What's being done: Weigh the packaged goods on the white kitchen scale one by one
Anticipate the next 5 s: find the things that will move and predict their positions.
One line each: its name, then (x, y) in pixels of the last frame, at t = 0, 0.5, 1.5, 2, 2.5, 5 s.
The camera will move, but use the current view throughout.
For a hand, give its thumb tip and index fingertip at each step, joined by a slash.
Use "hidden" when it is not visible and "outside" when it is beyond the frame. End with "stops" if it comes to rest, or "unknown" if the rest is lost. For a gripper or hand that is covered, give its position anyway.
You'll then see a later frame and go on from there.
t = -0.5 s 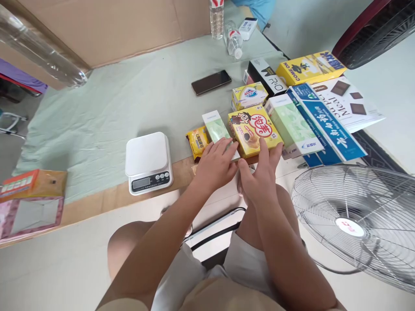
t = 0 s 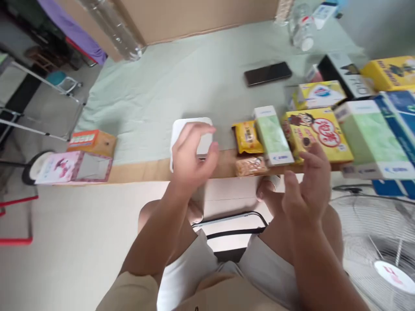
orange wrapped pack: (92, 143) (92, 143) (112, 141) (139, 119) (181, 132) (391, 97)
left hand: (213, 143)/(218, 134) (103, 157)/(113, 154) (88, 167)/(96, 174) (120, 149)/(127, 155) (157, 139)/(163, 149) (327, 131)/(328, 81)
right hand: (285, 171)/(294, 151) (118, 153)/(110, 139) (111, 151)/(103, 138) (150, 137)/(126, 101) (189, 151)/(177, 124) (267, 156)/(265, 143)

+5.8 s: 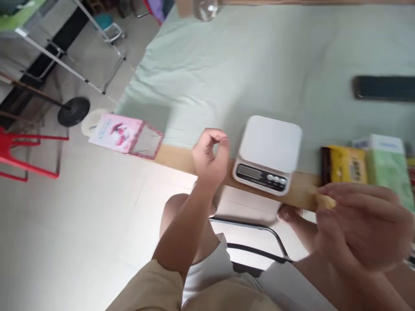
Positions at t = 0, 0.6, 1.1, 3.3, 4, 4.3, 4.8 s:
pink printed carton: (125, 136) (123, 139) (268, 120) hidden (387, 97) (412, 87) outside
left hand: (223, 138)/(224, 144) (84, 175)/(88, 178) (186, 142)/(184, 145) unknown
right hand: (303, 202)/(331, 205) (125, 162)/(115, 134) (257, 155)/(284, 112) outside outside outside outside

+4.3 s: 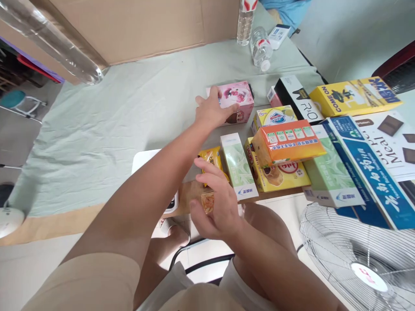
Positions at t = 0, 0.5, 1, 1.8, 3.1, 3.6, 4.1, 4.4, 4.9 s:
pink printed carton: (233, 101) (257, 97) stops
cream Dove jar: (10, 221) (10, 221) (10, 221) (6, 229) (145, 177) (143, 171) (216, 115) (225, 117) (225, 122)
left hand: (235, 110)/(222, 101) (243, 99)/(245, 98) (88, 172)/(90, 182) outside (146, 200)/(132, 163) (157, 181)/(128, 155) (220, 130)/(213, 101) (229, 130)/(222, 102) (209, 165)/(208, 159)
right hand: (195, 199)/(192, 182) (199, 195)/(198, 177) (185, 206)/(173, 193) (13, 241)/outside (153, 202)/(141, 168) (189, 182)/(183, 169) (222, 160)/(223, 148) (229, 159)/(232, 145) (224, 160)/(224, 146)

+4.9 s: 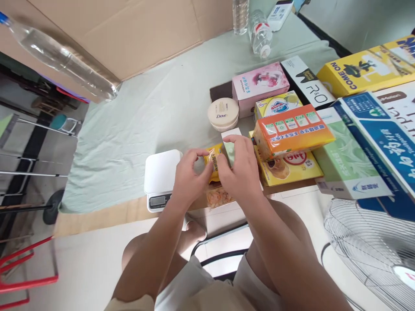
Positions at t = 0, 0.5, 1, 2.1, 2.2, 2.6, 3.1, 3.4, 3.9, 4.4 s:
small yellow packet: (213, 161) (213, 160) (185, 166) (177, 174) (177, 174) (153, 184) (143, 183) (137, 186) (143, 181) (147, 184)
clear-wrapped pastry snack: (219, 197) (219, 197) (219, 197) (219, 197) (219, 197) (219, 197) (219, 197) (216, 203) (189, 184) (166, 175)
left hand: (210, 161)/(209, 156) (213, 170)/(208, 160) (174, 174)/(170, 172) (160, 187)/(159, 181) (164, 187)/(162, 180) (134, 187)/(135, 187) (132, 187)/(125, 186) (135, 188)/(132, 190) (136, 188)/(132, 183) (143, 194)/(143, 186)
right hand: (223, 155)/(221, 142) (212, 176)/(205, 169) (186, 179)/(179, 172) (173, 184)/(171, 173) (172, 184)/(171, 173) (159, 196)/(154, 183) (181, 195)/(174, 187) (208, 203)/(205, 196) (182, 194)/(176, 181) (161, 178)/(160, 165)

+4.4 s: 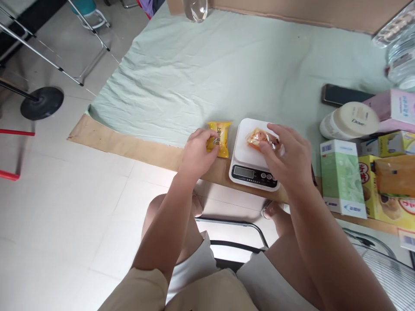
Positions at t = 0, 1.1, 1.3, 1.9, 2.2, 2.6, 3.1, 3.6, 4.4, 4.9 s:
clear-wrapped pastry snack: (265, 142) (212, 172) (207, 170) (212, 164) stops
dark brown snack packet: (305, 164) (305, 164) (305, 164) (305, 164) (298, 161) (302, 158) (279, 143) (260, 146) (194, 131) (199, 139)
left hand: (214, 146)/(220, 138) (201, 158)/(198, 156) (194, 167)/(193, 163) (207, 157)/(204, 164) (268, 167)/(263, 175) (297, 170)/(292, 178) (237, 146)/(231, 161) (254, 163)/(256, 155) (185, 135)/(185, 132) (193, 133)/(193, 131)
right hand: (264, 142)/(266, 128) (227, 179)/(225, 171) (223, 176)/(219, 168) (270, 175)/(268, 167) (302, 172)/(303, 160) (300, 168)/(299, 156) (274, 157)/(275, 149) (277, 160)/(273, 153) (277, 168)/(274, 162) (294, 168)/(292, 163)

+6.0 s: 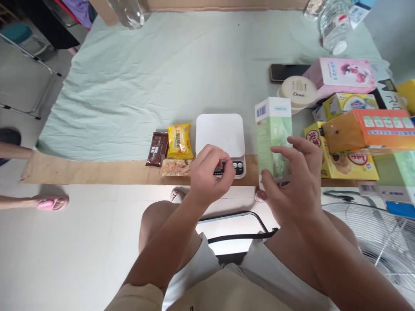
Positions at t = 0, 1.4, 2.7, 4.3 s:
orange wrapped pack: (370, 131) (370, 131) hidden (380, 123)
slim green and white box: (274, 141) (247, 135) (127, 152) (226, 138)
left hand: (225, 160)/(229, 168) (237, 160)/(231, 141) (120, 170)/(120, 157) (375, 184)/(358, 133)
right hand: (265, 168)/(267, 150) (268, 144)/(265, 137) (192, 193)/(185, 172) (373, 145)/(407, 130)

